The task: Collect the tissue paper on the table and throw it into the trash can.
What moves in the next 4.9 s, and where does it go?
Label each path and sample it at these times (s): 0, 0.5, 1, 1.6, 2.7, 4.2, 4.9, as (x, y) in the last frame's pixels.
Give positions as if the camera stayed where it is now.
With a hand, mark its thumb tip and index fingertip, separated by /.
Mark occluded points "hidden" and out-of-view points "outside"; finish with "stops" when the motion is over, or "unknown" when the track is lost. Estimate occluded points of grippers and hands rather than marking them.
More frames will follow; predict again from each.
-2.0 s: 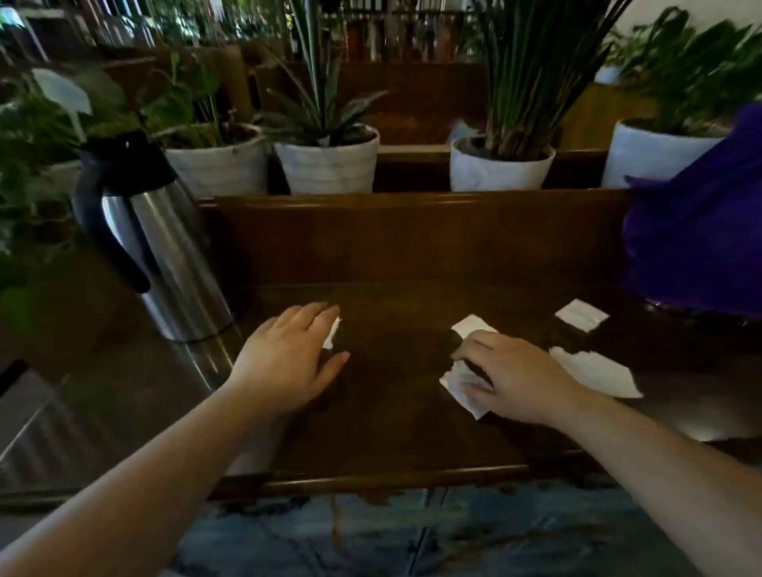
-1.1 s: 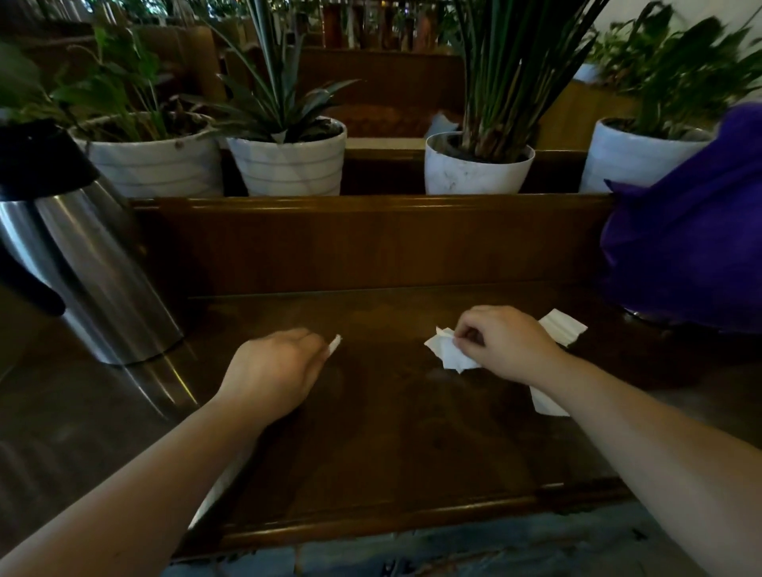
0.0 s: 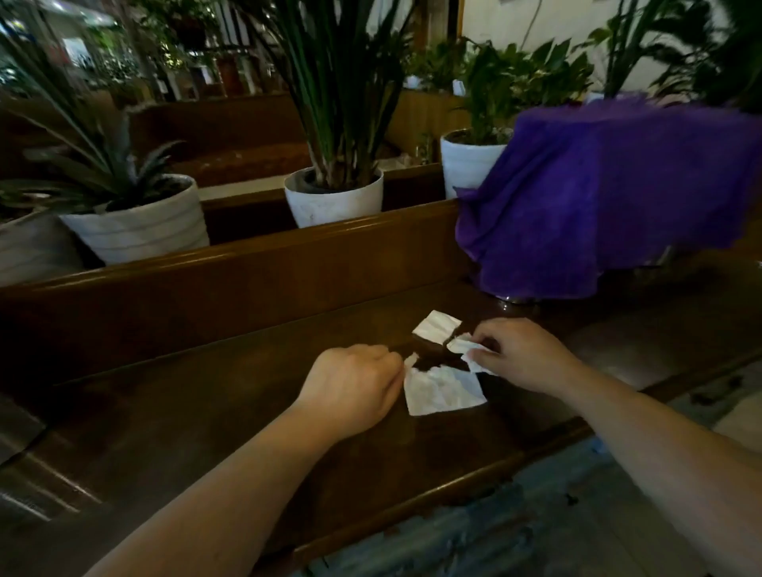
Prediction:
small white tissue piece: (472, 352) (505, 337) (443, 318) (433, 326) (656, 518) outside hidden
large white tissue piece: (443, 390) (453, 378) (428, 361) (409, 360) (604, 473) outside hidden
left hand: (410, 365)/(403, 368) (463, 384)/(440, 362) (426, 370)/(423, 348) (408, 368)/(400, 358) (592, 481)/(566, 478) outside outside
right hand: (466, 351)/(465, 348) (499, 339)/(503, 337) (440, 316)/(440, 315) (428, 337)/(426, 323) (657, 502)/(678, 521) outside outside

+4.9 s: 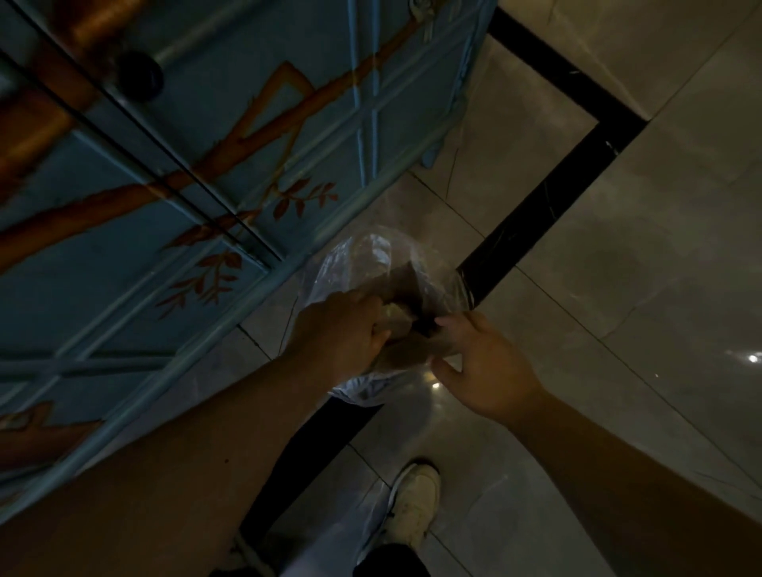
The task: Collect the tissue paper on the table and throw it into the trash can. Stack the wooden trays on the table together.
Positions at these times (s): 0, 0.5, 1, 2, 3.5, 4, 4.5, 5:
right hand: (428, 359)/(435, 322) (655, 368)/(710, 99) unknown

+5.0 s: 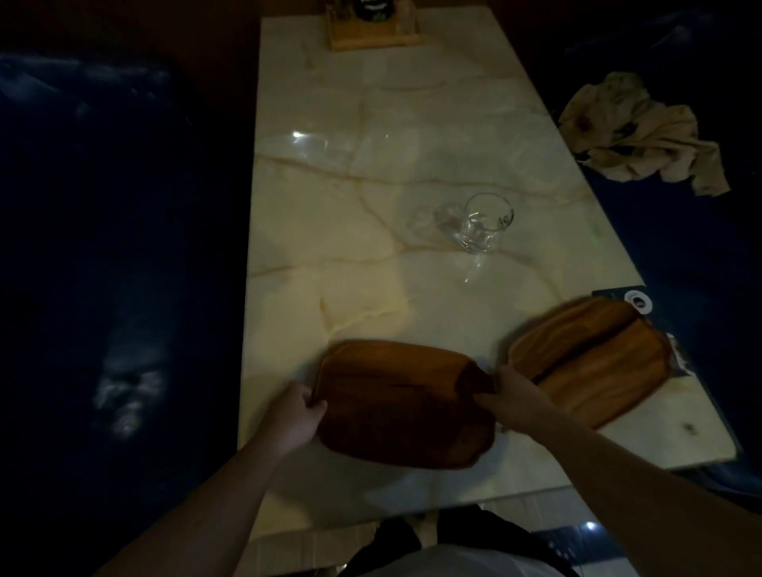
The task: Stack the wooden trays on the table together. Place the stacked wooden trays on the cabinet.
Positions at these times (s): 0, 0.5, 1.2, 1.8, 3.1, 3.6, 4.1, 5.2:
plain brown wooden tray: (405, 403) (438, 362) (538, 344) (571, 365) (569, 367) (563, 361) (555, 347) hidden
left hand: (326, 399)/(316, 399) (351, 346)/(346, 347) (480, 356)/(471, 364) (519, 399)/(511, 404) (528, 407)/(528, 408) (522, 364)/(501, 373) (515, 384)/(492, 380) unknown
right hand: (475, 395)/(486, 395) (530, 360)/(536, 355) (644, 313)/(637, 303) (670, 325)/(658, 313) (663, 332)/(643, 312) (654, 326)/(642, 330) (657, 294)/(636, 297) unknown

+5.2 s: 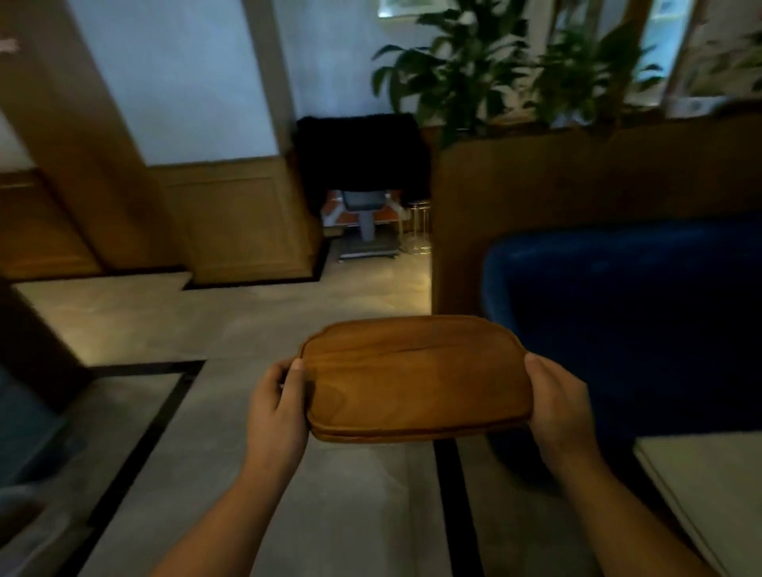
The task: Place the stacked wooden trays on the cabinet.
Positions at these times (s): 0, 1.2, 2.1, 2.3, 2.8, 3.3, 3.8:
plain brown wooden tray: (414, 376) outside outside outside outside outside outside
dark-streaked wooden tray: (417, 438) outside outside outside outside outside outside
left hand: (297, 360)/(313, 360) outside outside outside outside unknown
right hand: (528, 353)/(506, 369) outside outside outside outside outside outside

